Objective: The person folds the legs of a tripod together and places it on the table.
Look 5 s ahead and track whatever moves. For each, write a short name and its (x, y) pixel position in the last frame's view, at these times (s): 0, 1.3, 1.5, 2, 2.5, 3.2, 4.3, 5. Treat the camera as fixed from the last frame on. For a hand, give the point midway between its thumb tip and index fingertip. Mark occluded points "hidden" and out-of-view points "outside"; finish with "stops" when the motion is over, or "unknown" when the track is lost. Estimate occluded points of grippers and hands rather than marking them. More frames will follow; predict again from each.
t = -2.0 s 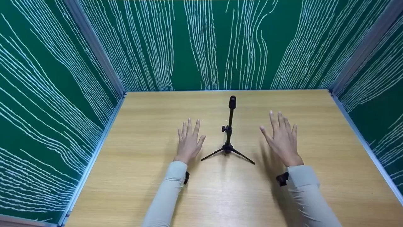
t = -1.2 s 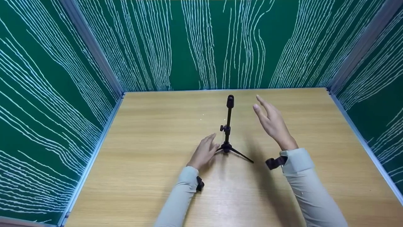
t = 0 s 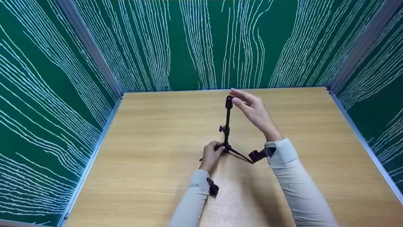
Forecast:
right hand: (240, 93) (235, 99) (235, 99) (235, 99) (235, 101) (235, 102) stops

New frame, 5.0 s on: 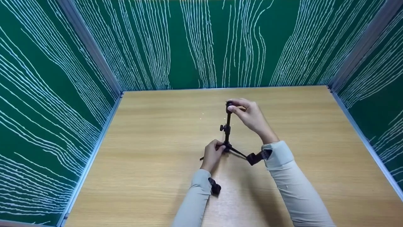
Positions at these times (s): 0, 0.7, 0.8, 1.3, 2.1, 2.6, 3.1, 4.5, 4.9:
right hand: (236, 104) (236, 104) (236, 104) (235, 107) (235, 111) (234, 114) (235, 116) (234, 120) (234, 120)

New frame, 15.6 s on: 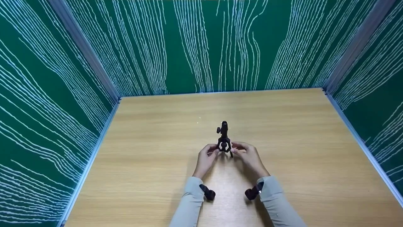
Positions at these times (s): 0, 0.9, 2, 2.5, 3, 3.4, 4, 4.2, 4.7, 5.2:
right hand: (239, 145) (238, 152) (237, 152) (237, 152) (237, 152) (237, 153) (237, 155) stops

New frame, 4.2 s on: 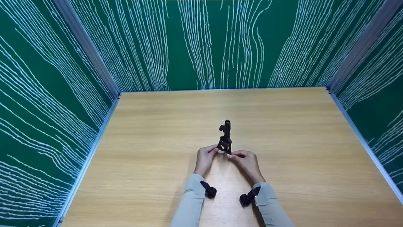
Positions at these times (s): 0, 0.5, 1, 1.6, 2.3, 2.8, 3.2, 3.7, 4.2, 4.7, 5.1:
left hand: (228, 146) (228, 144) (228, 144) (228, 142) (227, 142) (227, 144) (232, 148) stops
right hand: (238, 154) (237, 154) (236, 155) (235, 155) (239, 151) (243, 146) stops

